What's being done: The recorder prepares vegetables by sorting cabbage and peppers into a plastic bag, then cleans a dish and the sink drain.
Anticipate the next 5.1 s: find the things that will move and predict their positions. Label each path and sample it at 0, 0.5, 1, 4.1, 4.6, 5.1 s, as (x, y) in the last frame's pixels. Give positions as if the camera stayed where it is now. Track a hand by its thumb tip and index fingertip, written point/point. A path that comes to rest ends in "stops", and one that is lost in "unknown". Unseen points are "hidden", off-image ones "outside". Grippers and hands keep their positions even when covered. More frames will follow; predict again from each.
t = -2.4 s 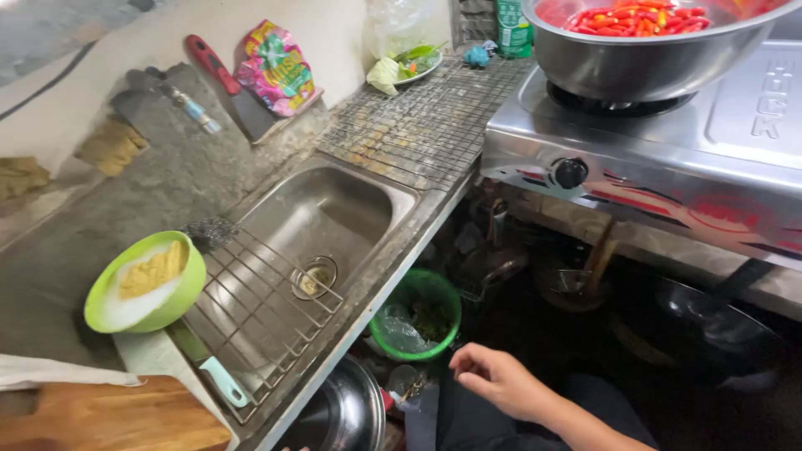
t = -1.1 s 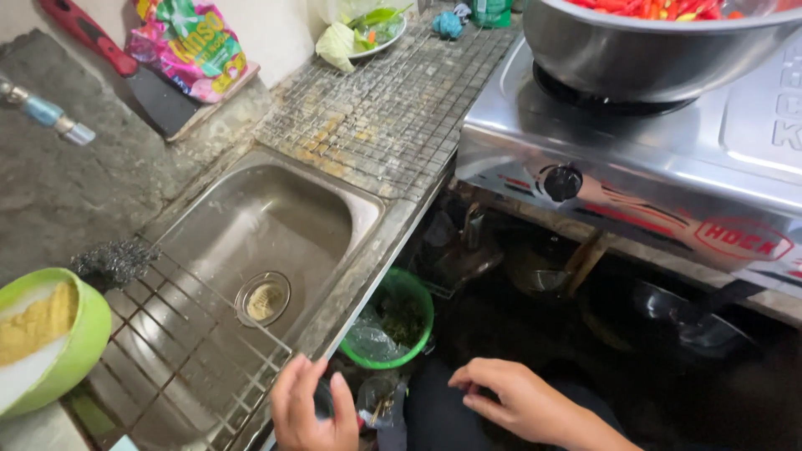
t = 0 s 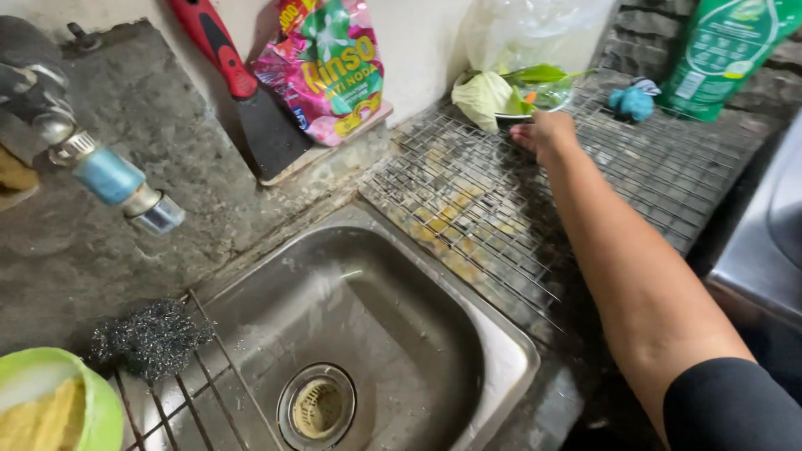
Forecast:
white plate: (526, 105) (519, 115) (539, 166) (572, 221) stops
teal plastic bag: (632, 103) (632, 103) (632, 103) (630, 111) (621, 129) (605, 161)
pale napa cabbage piece: (482, 98) (481, 110) (496, 168) (538, 248) stops
sprig of green leaves: (536, 75) (536, 85) (550, 138) (582, 201) stops
plastic-wrapped leafy greens: (551, 93) (553, 99) (566, 145) (618, 196) stops
clear plastic bag of cabbage: (529, 38) (524, 45) (508, 44) (479, 95) stops
right hand: (533, 114)/(528, 115) (531, 120)/(521, 114) (553, 177)/(545, 175) (656, 137)/(633, 96) (641, 135)/(642, 113) (618, 175)/(606, 146)

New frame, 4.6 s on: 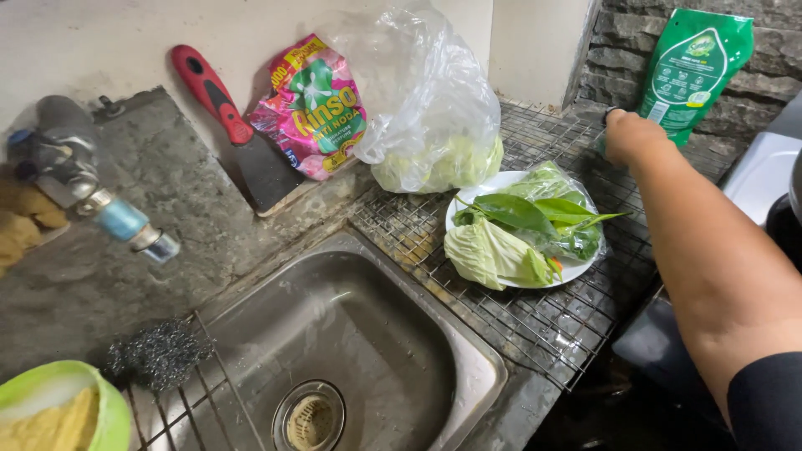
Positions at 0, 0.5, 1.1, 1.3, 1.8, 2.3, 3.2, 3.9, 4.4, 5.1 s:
teal plastic bag: (588, 140) (560, 170) outside outside outside outside outside outside outside outside
right hand: (615, 145)/(617, 124) (561, 180)/(551, 154) outside outside outside outside outside outside outside outside

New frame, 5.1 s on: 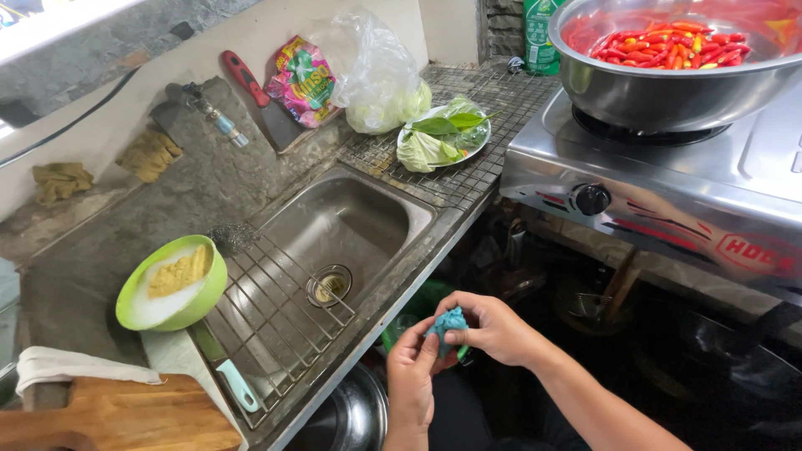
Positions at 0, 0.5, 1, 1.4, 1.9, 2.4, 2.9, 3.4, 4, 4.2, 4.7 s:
teal plastic bag: (447, 328) (446, 327) (448, 329) (441, 323) (452, 322) (455, 329) (454, 331) (452, 342) (456, 337) (436, 328) (421, 332)
left hand: (433, 332)/(439, 320) (427, 331)/(432, 320) (434, 336)/(435, 331) (441, 337)/(429, 326) (434, 336)/(434, 329) (432, 337)/(435, 327) (454, 348)/(444, 323) (454, 356)/(452, 333) (453, 356)/(438, 320) (442, 344)/(425, 322) (432, 338)/(411, 321)
right hand: (445, 338)/(440, 318) (456, 325)/(449, 313) (458, 333)/(443, 309) (454, 339)/(457, 325) (463, 318)/(466, 312) (470, 317)/(465, 309) (466, 328)/(465, 307) (470, 335)/(459, 317) (467, 332)/(466, 325) (464, 342)/(465, 335) (470, 352)/(463, 335)

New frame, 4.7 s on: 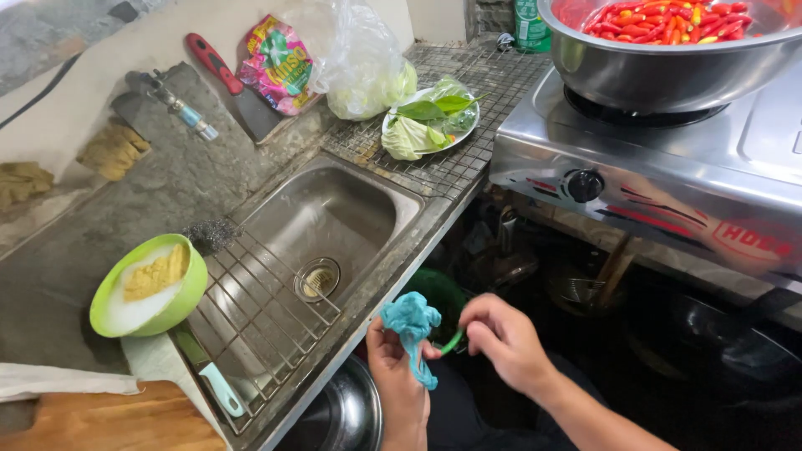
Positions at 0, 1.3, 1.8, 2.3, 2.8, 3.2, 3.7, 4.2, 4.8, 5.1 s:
teal plastic bag: (411, 323) (422, 339) (408, 348) (414, 346) (420, 332) (447, 311) (451, 289) (483, 294) (453, 340) (483, 330)
left hand: (422, 330)/(400, 313) (383, 341)/(399, 334) (358, 346)/(376, 326) (353, 355)/(369, 332) (345, 344)/(362, 341) (376, 341)/(382, 346) (425, 350)/(407, 350) (490, 376)/(457, 325) (445, 339)/(426, 332) (477, 362)/(443, 321)
right hand: (461, 343)/(454, 326) (459, 343)/(457, 318) (464, 362)/(466, 346) (464, 332)/(461, 318) (490, 306)/(483, 300) (518, 280)/(511, 276) (484, 334)/(467, 306) (471, 326)/(473, 319) (473, 326)/(478, 333) (515, 280)/(499, 291)

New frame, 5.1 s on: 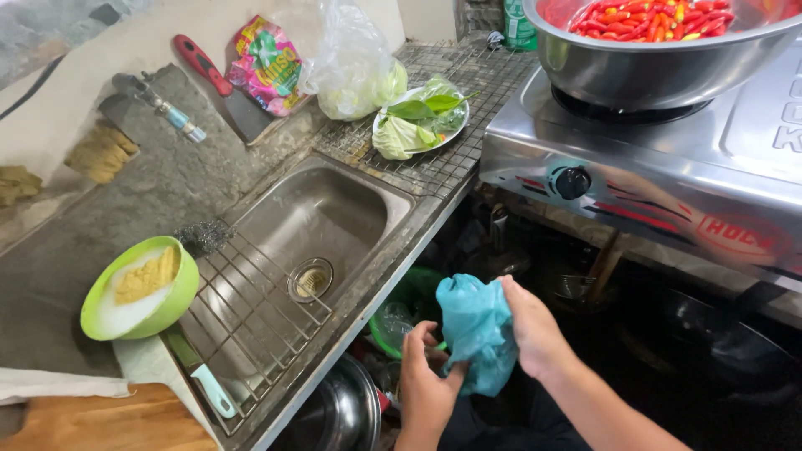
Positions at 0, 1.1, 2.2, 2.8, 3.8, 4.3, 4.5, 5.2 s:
teal plastic bag: (477, 330) (456, 347) (467, 329) (466, 278) (382, 235) (394, 215) (392, 200) (423, 196)
pale napa cabbage piece: (399, 138) (399, 138) (399, 138) (399, 138) (396, 141) (411, 82) (412, 59) (431, 214)
left hand: (472, 362)/(438, 322) (390, 335)/(411, 322) (439, 341)/(427, 315) (422, 297)/(433, 267) (351, 263)/(333, 238) (371, 231)/(353, 209) (371, 220)/(350, 195) (413, 224)/(389, 182)
right hand: (509, 279)/(493, 291) (515, 308)/(494, 314) (507, 325)/(507, 313) (495, 302)/(476, 252) (408, 157)/(393, 134) (412, 91)/(415, 70) (424, 46)/(422, 46) (421, 200)/(425, 213)

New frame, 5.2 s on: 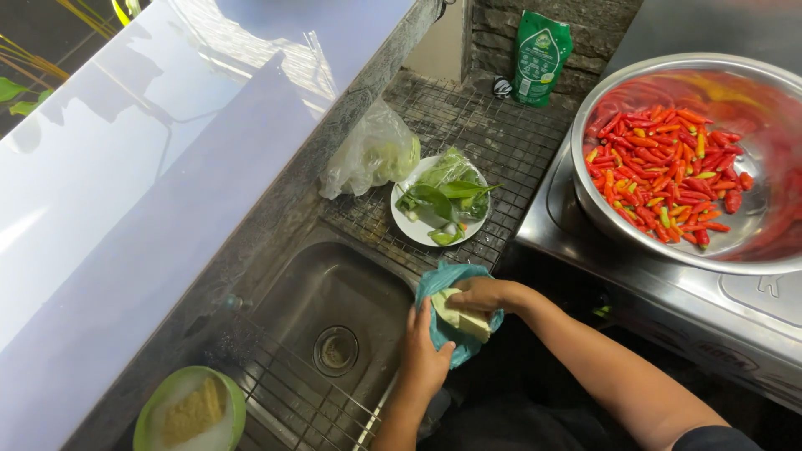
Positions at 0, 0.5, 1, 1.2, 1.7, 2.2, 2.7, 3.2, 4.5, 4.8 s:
teal plastic bag: (459, 313) (450, 308) (435, 309) (436, 311) (438, 320) stops
pale napa cabbage piece: (460, 314) (461, 299) (440, 306) (438, 309) (438, 321) stops
sprig of green leaves: (447, 195) (447, 195) (447, 195) (447, 195) (444, 192) (461, 134) (461, 144) (460, 143) hidden hidden
plastic-wrapped leafy greens: (454, 179) (454, 179) (454, 179) (454, 179) (454, 179) (454, 179) (454, 179) (440, 183) (461, 155) (476, 146)
left hand: (452, 344)/(423, 295) (433, 333)/(415, 297) (431, 331)/(406, 308) (420, 330)/(389, 317) (415, 334)/(412, 331) (410, 332)/(407, 330) (414, 332)/(406, 334) (416, 335)/(409, 335) (418, 338)/(409, 336) (416, 333)/(402, 330)
right hand: (450, 302)/(449, 303) (449, 284)/(449, 284) (435, 286)/(439, 279) (447, 231)/(454, 211) (448, 203)/(446, 193) (471, 142)/(472, 143) (462, 165)/(475, 151) (446, 184)/(473, 161) (486, 153)/(500, 130) (503, 149)/(525, 126)

